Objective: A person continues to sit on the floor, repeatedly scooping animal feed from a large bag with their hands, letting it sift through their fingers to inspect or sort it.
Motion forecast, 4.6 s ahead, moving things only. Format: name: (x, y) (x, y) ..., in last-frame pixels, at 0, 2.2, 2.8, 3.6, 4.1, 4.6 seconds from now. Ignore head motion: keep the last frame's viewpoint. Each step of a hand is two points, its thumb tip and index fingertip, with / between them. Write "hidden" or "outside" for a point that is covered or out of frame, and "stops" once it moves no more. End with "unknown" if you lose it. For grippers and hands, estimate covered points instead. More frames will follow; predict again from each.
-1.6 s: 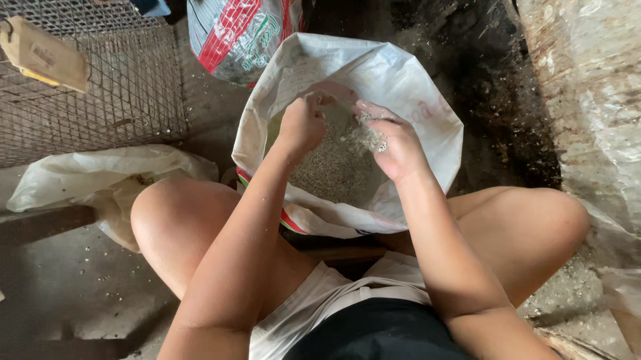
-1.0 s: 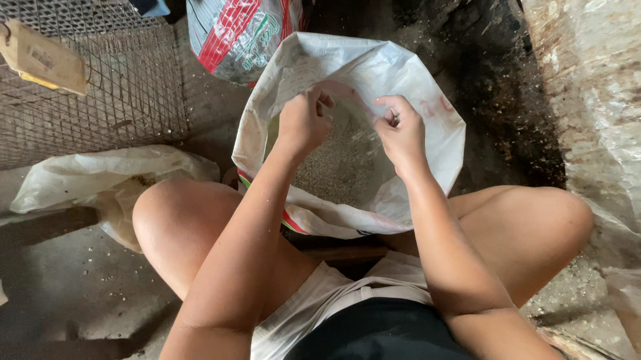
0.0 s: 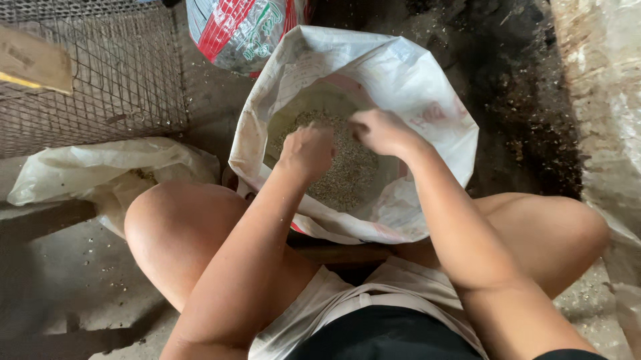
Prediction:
handful of grainy animal feed: (346, 168) (346, 141) (378, 160) hidden hidden (350, 131)
left hand: (333, 152)/(327, 147) (332, 132)/(318, 109) (350, 122)/(360, 118) unknown
right hand: (357, 130)/(347, 125) (332, 137)/(332, 132) (372, 137)/(366, 124) unknown

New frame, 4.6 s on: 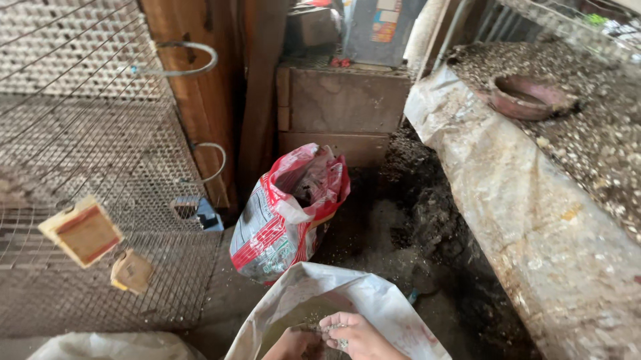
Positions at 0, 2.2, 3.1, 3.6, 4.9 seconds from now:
handful of grainy animal feed: (325, 335) (338, 342) (327, 335) (328, 329) (324, 327)
left hand: (322, 342)/(324, 338) (323, 336)/(335, 335) (327, 322)/(328, 331) (329, 344)/(334, 335) (316, 339)/(325, 329)
right hand: (326, 331)/(322, 325) (356, 327)/(325, 319) (324, 327)/(319, 331) (332, 325)/(326, 323) (338, 314)/(331, 321)

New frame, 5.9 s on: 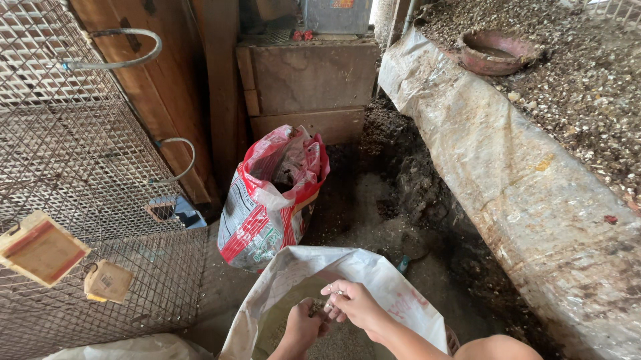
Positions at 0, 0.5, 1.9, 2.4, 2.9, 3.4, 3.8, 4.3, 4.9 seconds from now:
handful of grainy animal feed: (320, 307) hidden (311, 303) outside stops
left hand: (325, 314)/(320, 313) (310, 306)/(312, 314) (319, 303)/(312, 295) (311, 293)/(316, 290) (319, 307)/(322, 292) (307, 300)/(309, 284) (311, 299)/(312, 289) (321, 310)/(321, 304) (330, 304)/(318, 297)
right hand: (335, 298)/(322, 296) (338, 307)/(331, 305) (327, 289)/(328, 289) (330, 289)/(327, 290) (326, 305)/(322, 301) (325, 297)/(320, 299) (323, 300)/(323, 296) (334, 270)/(322, 276) (334, 272)/(324, 277)

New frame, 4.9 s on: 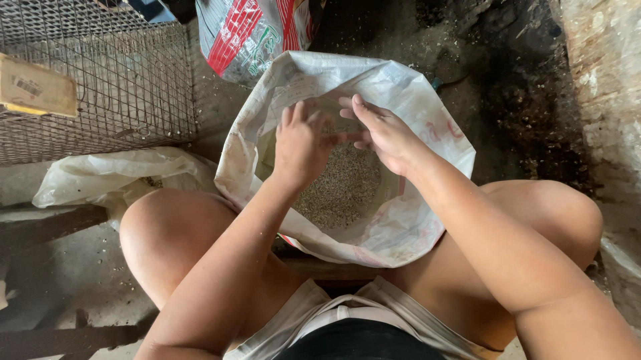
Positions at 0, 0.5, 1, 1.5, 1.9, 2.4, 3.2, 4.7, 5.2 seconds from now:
handful of grainy animal feed: (339, 186) (339, 186) (339, 186) (339, 186) (339, 186) (339, 186) (339, 186) (370, 152) (335, 146)
left hand: (345, 136)/(330, 126) (332, 132)/(328, 136) (345, 121)/(343, 139) (325, 133)/(329, 131) (307, 128)/(304, 92) (193, 116)/(181, 88) (166, 98)/(174, 85) (336, 131)/(335, 131) (324, 134)/(334, 140)
right hand: (355, 94)/(339, 101) (354, 95)/(338, 102) (350, 91)/(319, 92) (351, 92)/(331, 103) (346, 148)/(341, 138) (357, 171)/(347, 170) (291, 173)/(283, 158) (351, 129)/(354, 127) (338, 154)/(334, 136)

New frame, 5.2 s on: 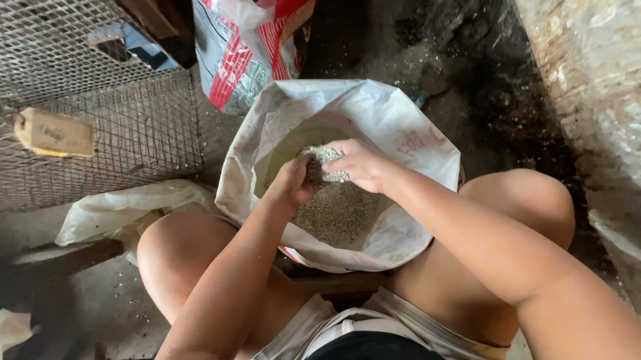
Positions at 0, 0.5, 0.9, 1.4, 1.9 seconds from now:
handful of grainy animal feed: (324, 162) (321, 152) (324, 154) (323, 154) (326, 148)
left hand: (313, 152)/(324, 157) (322, 148)/(305, 149) (327, 148)/(316, 149) (328, 154)/(313, 150) (317, 155)/(304, 145)
right hand: (325, 168)/(321, 153) (332, 149)/(330, 145) (330, 145)/(330, 155) (329, 150)/(332, 153) (334, 151)/(333, 139)

